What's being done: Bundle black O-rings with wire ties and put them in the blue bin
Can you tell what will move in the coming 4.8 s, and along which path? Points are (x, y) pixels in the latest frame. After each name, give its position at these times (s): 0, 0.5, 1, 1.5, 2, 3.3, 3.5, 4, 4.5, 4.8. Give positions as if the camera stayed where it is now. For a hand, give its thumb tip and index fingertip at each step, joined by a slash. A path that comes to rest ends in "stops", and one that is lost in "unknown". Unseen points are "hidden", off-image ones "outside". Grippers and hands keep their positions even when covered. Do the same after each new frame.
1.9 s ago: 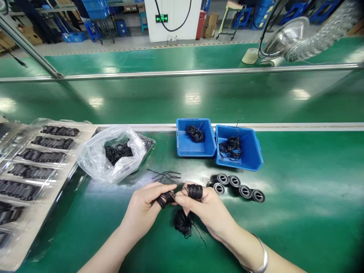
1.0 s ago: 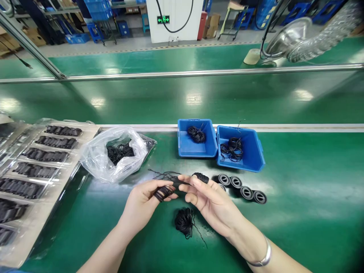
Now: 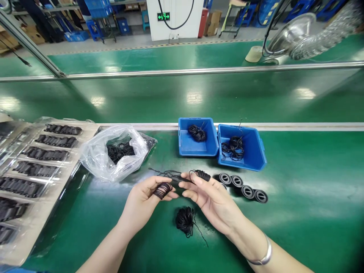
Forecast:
stack of black O-rings: (202, 176) (196, 188) (197, 187) (198, 187) (201, 179) (201, 177) (200, 178) (195, 188) (200, 178) (196, 186)
small bunch of black O-rings: (163, 190) (167, 195) (167, 198) (166, 198) (165, 192) (162, 189) (164, 191) (168, 197) (163, 189) (166, 195)
left hand: (167, 186)/(172, 183) (170, 192)/(178, 188) (171, 194)/(181, 188) (171, 195)/(181, 188) (169, 190)/(175, 189) (167, 187)/(172, 184) (168, 188)/(174, 185) (171, 194)/(179, 189) (169, 186)/(172, 186) (170, 191)/(178, 185)
right hand: (194, 177)/(187, 177) (178, 196)/(175, 194) (178, 195)/(179, 203) (179, 196)/(180, 202) (190, 181)/(182, 184) (193, 180)/(186, 183) (190, 181)/(183, 184) (177, 198)/(177, 200) (191, 179)/(184, 180) (180, 193)/(179, 197)

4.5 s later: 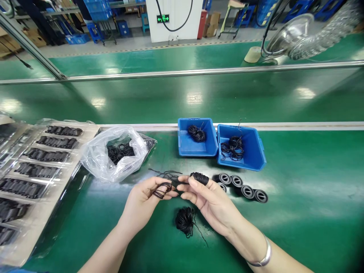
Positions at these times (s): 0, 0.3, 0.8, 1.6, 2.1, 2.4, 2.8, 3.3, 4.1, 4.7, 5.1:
stack of black O-rings: (200, 178) (196, 186) (195, 185) (193, 189) (199, 177) (201, 179) (193, 189) (195, 185) (199, 181) (190, 193) (191, 189)
small bunch of black O-rings: (163, 190) (166, 195) (163, 197) (166, 198) (161, 191) (163, 193) (166, 198) (163, 201) (149, 195) (168, 197) (166, 200)
left hand: (168, 186)/(172, 186) (170, 191)/(177, 185) (168, 192)/(177, 186) (170, 194)/(179, 187) (169, 186)/(169, 186) (169, 190)/(173, 190) (171, 193)/(178, 187) (171, 194)/(179, 187) (150, 195)/(156, 194) (167, 195)/(174, 189) (169, 195)/(176, 191)
right hand: (190, 180)/(183, 181) (179, 193)/(179, 197) (182, 189)/(183, 197) (176, 197)/(175, 198) (192, 178)/(186, 180) (191, 180)/(189, 187) (175, 198)/(173, 195) (180, 191)/(182, 197) (187, 184)/(192, 196) (173, 201)/(173, 198) (178, 195)/(181, 203)

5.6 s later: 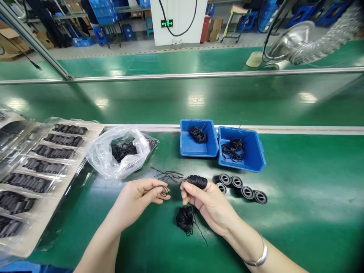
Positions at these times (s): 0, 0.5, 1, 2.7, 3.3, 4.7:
stack of black O-rings: (197, 182) (189, 191) (194, 181) (195, 183) (202, 181) (195, 188)
small bunch of black O-rings: (164, 191) (174, 191) hidden hidden hidden hidden
small bunch of black O-rings: hidden hidden hidden hidden (172, 180) (173, 193)
left hand: (164, 188)/(168, 188) (170, 190)/(177, 187) (106, 153)/(112, 149) (115, 146)/(120, 147) (173, 180)/(178, 182) (169, 190)/(181, 186)
right hand: (185, 185)/(183, 190) (174, 197)/(176, 197) (187, 184)/(182, 184) (187, 184)/(183, 190) (189, 185)/(192, 194) (180, 197)/(180, 198)

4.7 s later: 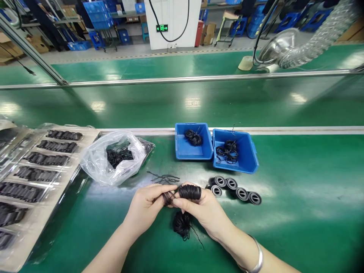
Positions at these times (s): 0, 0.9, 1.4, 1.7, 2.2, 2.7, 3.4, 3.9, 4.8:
stack of black O-rings: (190, 192) (193, 182) (190, 190) (189, 191) (192, 182) (190, 189) (196, 183) (195, 194) (164, 250)
small bunch of black O-rings: (168, 197) (158, 191) (166, 197) (168, 198) (163, 192) (165, 197) (155, 197) hidden hidden
left hand: (165, 194)/(176, 190) (162, 188)/(166, 192) (165, 194)/(176, 188) (166, 195)/(176, 189) (164, 191)/(170, 189) (165, 194)/(175, 187) (155, 196)/(164, 196) (115, 152)/(120, 150) (173, 246)/(186, 237)
right hand: (175, 202)/(175, 202) (185, 185)/(181, 188) (175, 197)/(174, 199) (173, 199)/(172, 201) (185, 184)/(178, 185) (175, 195)/(174, 197) (187, 185)/(183, 185) (184, 196)/(180, 201) outside

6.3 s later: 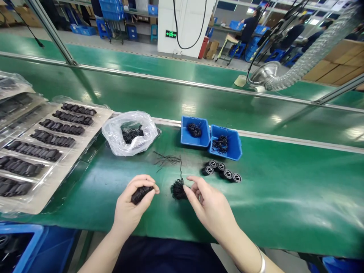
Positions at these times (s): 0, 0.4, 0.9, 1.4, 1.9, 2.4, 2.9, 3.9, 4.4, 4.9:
stack of black O-rings: (142, 194) (150, 185) (165, 187) (156, 183) (155, 184) (173, 185) (175, 190) (172, 210) (171, 216) hidden
O-ring bundle with wire tie: (178, 190) (180, 191) (182, 196) (193, 197) (193, 200) (183, 208) (188, 205) (184, 209) (182, 213) (174, 207)
left hand: (152, 191)/(152, 187) (163, 184)/(161, 181) (178, 190)/(181, 184) (168, 183)/(169, 179) (168, 187)/(168, 182) (169, 170)/(172, 156) (164, 183)/(180, 184) (183, 198)/(177, 202) (183, 208)/(179, 209) (183, 197)/(186, 193)
right hand: (185, 189)/(186, 181) (186, 184)/(186, 187) (191, 192)/(201, 179) (195, 188)/(189, 194) (193, 193)/(189, 205) (182, 194)/(176, 205) (186, 189)/(181, 202) (187, 201)/(189, 204) (189, 208)/(181, 208) (194, 200)/(187, 198)

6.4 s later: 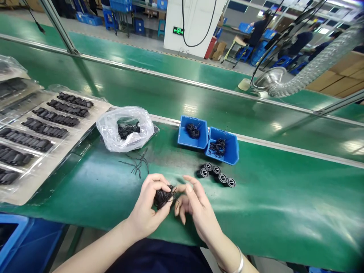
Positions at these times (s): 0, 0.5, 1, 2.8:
O-ring bundle with wire tie: (163, 197) (164, 189) (180, 178) (188, 134)
left hand: (167, 199)/(168, 192) (169, 188)/(170, 182) (188, 182)/(186, 173) (136, 126)/(136, 121)
right hand: (185, 188)/(180, 183) (180, 193)/(175, 191) (195, 186)/(194, 188) (183, 183)/(180, 182)

